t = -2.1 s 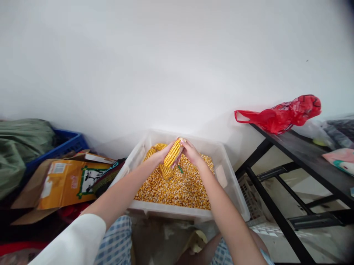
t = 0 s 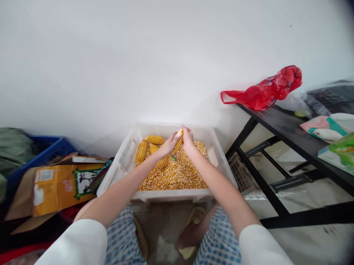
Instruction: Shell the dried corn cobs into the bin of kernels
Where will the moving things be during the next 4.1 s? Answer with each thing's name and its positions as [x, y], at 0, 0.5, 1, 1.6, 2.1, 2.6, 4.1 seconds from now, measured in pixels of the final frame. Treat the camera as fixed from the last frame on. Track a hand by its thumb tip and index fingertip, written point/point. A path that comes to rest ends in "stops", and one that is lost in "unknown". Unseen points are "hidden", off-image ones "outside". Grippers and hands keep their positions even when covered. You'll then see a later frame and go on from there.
dried yellow corn cob: [178, 143] [183, 145] [177, 146] [175, 148] [173, 144] [171, 147] [173, 148]
left hand: [180, 136]/[180, 132] [182, 138]/[188, 145] unknown
right hand: [184, 126]/[184, 129] [188, 131]/[189, 134] [183, 132]/[182, 136] [181, 133]/[177, 137] [171, 145]/[174, 137] [169, 152]/[172, 142] [181, 135]/[172, 139]

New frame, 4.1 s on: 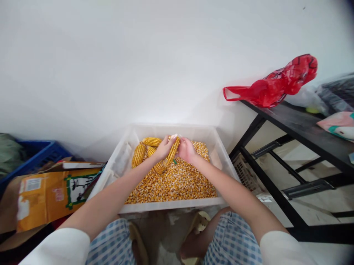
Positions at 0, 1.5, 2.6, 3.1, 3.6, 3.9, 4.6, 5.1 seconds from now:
dried yellow corn cob: [173, 151] [176, 150] [182, 149] stops
left hand: [176, 138]/[175, 141] [179, 140]/[180, 144] [183, 144]/[187, 148] [182, 143]/[187, 149] unknown
right hand: [181, 137]/[170, 141] [182, 134]/[181, 136] [187, 134]/[188, 140] [191, 134]/[191, 140] [192, 134]/[193, 140] [192, 135]/[193, 140] [193, 134]/[194, 139] [192, 136]/[192, 141]

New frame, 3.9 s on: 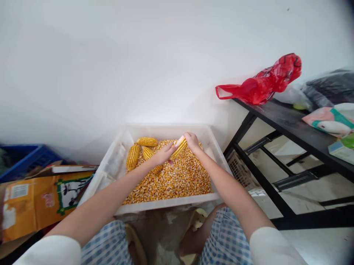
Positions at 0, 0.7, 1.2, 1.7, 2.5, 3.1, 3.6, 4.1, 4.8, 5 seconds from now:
dried yellow corn cob: [179, 146] [179, 146] [178, 147] [174, 150] [170, 153] [165, 148] [165, 148] [166, 146] stops
left hand: [178, 145]/[180, 147] [174, 140]/[180, 143] [176, 144]/[180, 143] [178, 146]/[180, 147] [176, 141]/[177, 147] [162, 133]/[169, 143] [163, 132]/[163, 140] [165, 133]/[167, 131] [162, 131]/[164, 133] [165, 133]/[166, 134]
right hand: [186, 134]/[187, 139] [187, 133]/[188, 138] [186, 135]/[186, 140] [181, 136]/[180, 142] [177, 134]/[176, 143] [169, 138]/[168, 139] [157, 159]/[161, 147] [162, 155]/[164, 146] [164, 156]/[167, 144] [166, 155]/[168, 145]

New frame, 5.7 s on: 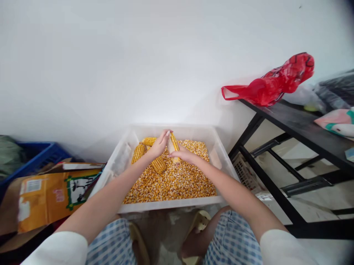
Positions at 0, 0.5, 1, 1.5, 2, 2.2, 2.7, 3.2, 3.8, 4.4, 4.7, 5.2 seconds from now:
dried yellow corn cob: [173, 146] [173, 146] [172, 146] [172, 148] [171, 148] [172, 148] [170, 141] [170, 139] [171, 139] [168, 142] [166, 142] [170, 139]
left hand: [168, 133]/[173, 132] [172, 139]/[175, 134] [174, 140]/[174, 133] [173, 144]/[174, 134] [170, 146]/[173, 133] [170, 147]/[174, 134] [170, 136]/[167, 125] [175, 142]/[164, 123] [170, 149]/[168, 124] [167, 130]/[166, 127] [161, 127]/[159, 127] [168, 133]/[164, 124]
right hand: [169, 156]/[169, 147] [173, 157]/[171, 145] [171, 151]/[168, 146] [167, 154]/[169, 151] [168, 152]/[168, 151] [166, 155]/[168, 151] [174, 149]/[170, 144] [173, 151]/[168, 143] [167, 154]/[170, 150] [171, 156]/[166, 148] [166, 153]/[165, 146] [175, 137]/[168, 145]

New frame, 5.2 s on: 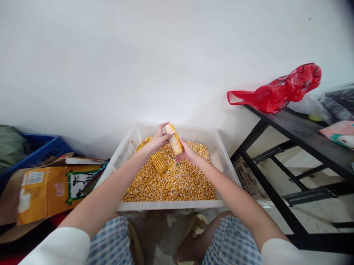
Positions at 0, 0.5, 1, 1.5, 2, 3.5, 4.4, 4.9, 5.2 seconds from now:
left hand: [173, 134]/[169, 124] [175, 135]/[168, 124] [176, 138]/[170, 122] [176, 141]/[174, 125] [176, 141]/[176, 127] [175, 142]/[175, 126] [173, 147]/[177, 129] stops
right hand: [180, 138]/[172, 146] [175, 150]/[170, 143] [169, 155]/[169, 143] [169, 151]/[169, 146] [169, 149]/[169, 146] [169, 154]/[169, 145] [173, 151]/[171, 153] [167, 156]/[169, 153] [170, 156]/[172, 157]

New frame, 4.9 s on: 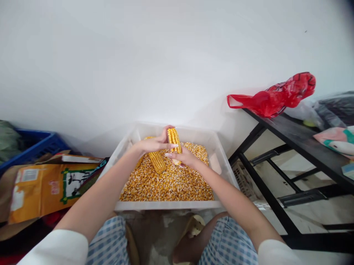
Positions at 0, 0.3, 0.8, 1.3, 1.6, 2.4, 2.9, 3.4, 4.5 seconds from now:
left hand: [173, 148]/[178, 128] [174, 148]/[178, 129] [177, 139]/[179, 132] [176, 140]/[180, 136] [176, 141]/[179, 136] [180, 140]/[181, 134] [176, 135]/[182, 133] [174, 132]/[179, 132] [170, 129]/[173, 126]
right hand: [168, 156]/[169, 153] [171, 157]/[172, 157] [173, 149]/[171, 145] [172, 151]/[171, 145] [171, 153]/[172, 145] [187, 134]/[174, 143] [180, 141]/[173, 145] [173, 153]/[171, 141] [181, 138]/[172, 144]

